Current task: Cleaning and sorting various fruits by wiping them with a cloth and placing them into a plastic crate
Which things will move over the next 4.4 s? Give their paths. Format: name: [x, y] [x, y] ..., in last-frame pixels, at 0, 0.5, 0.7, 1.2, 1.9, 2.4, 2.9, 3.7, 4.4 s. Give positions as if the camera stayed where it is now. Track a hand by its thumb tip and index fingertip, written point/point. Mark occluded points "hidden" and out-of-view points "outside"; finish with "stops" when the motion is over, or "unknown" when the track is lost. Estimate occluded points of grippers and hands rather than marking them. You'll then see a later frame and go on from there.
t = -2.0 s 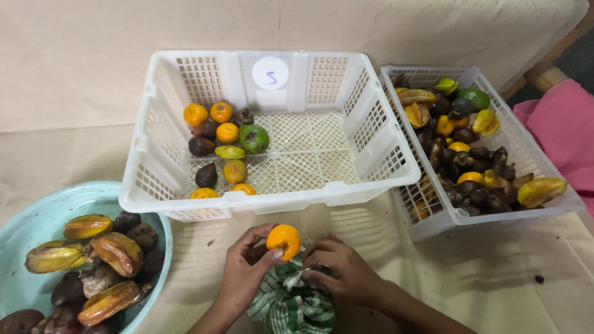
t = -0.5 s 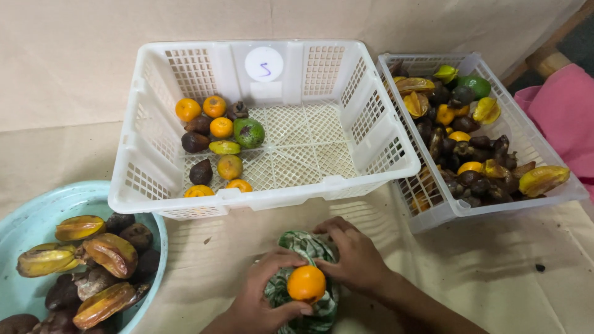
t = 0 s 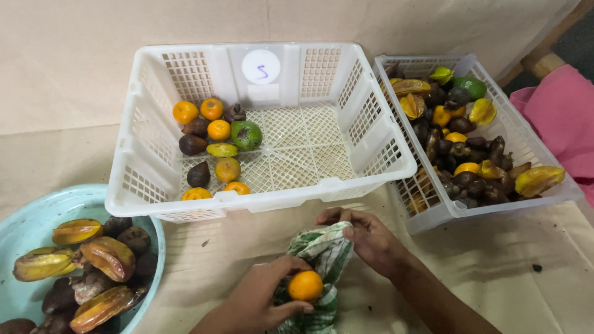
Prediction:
small orange citrus fruit: [305, 286] [284, 253] [287, 254] [297, 261] [294, 263] [297, 260] [297, 263] [297, 260] [298, 258]
green and white checked cloth: [316, 271] [300, 294] [300, 299] [303, 293] [298, 288] [300, 290] [302, 292] [304, 291] [302, 296]
left hand: [312, 310]/[309, 269] [292, 271]/[276, 241] [296, 273]/[281, 244] [308, 284]/[290, 250] [306, 283]/[292, 248] [309, 281]/[297, 239] stops
right hand: [343, 231]/[346, 237] [322, 268]/[309, 258] [311, 269]/[305, 262] [314, 241]/[312, 243] [306, 276]/[297, 241] [311, 266]/[300, 238] [312, 270]/[299, 250] [317, 258]/[299, 252] [315, 253]/[305, 259]

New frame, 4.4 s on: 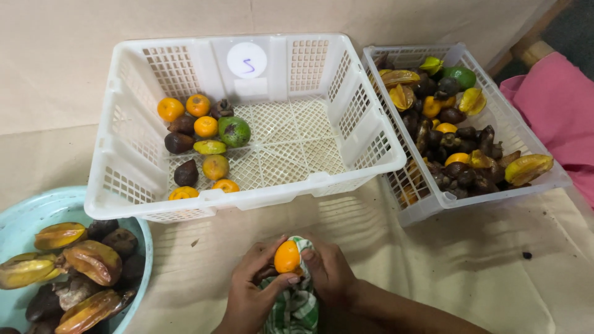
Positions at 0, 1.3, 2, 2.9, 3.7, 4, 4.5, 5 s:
small orange citrus fruit: [288, 257] [278, 249] [283, 253] [287, 260] [298, 269] [288, 247] [288, 245] [279, 250]
green and white checked cloth: [292, 295] [289, 279] [287, 281] [291, 292] [305, 288] [303, 261] [301, 266] [298, 284]
left hand: [297, 277]/[286, 239] [284, 263]/[268, 243] [286, 267]/[276, 244] [291, 281]/[289, 240] [297, 288]/[297, 249] [287, 268]/[283, 231] [286, 265]/[279, 234] [277, 261]/[275, 235]
right hand: [304, 251]/[295, 258] [290, 259]/[283, 239] [289, 270]/[283, 239] [298, 268]/[287, 249] [306, 230]/[310, 251] [308, 234]/[296, 232] [296, 248]/[297, 245] [286, 275]/[292, 248]

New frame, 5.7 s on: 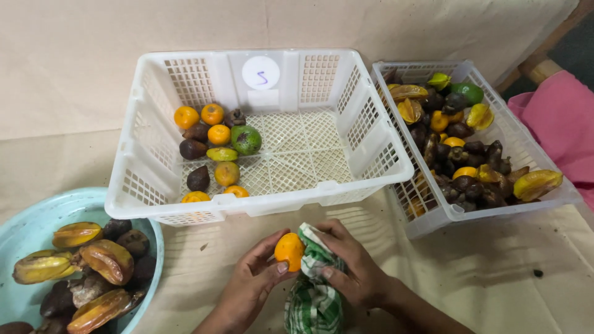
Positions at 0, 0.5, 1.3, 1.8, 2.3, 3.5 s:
small orange citrus fruit: [290, 251] [294, 258] [294, 262] [297, 260] [299, 266] [293, 256]
left hand: [286, 264]/[287, 232] [290, 271]/[293, 239] [298, 277]/[296, 239] [297, 276]/[299, 247] [301, 279]/[303, 249] [295, 275]/[292, 242]
right hand: [324, 266]/[303, 232] [310, 267]/[313, 248] [313, 261]/[302, 247] [307, 273]/[305, 245] [316, 245]/[324, 222] [304, 268]/[304, 259]

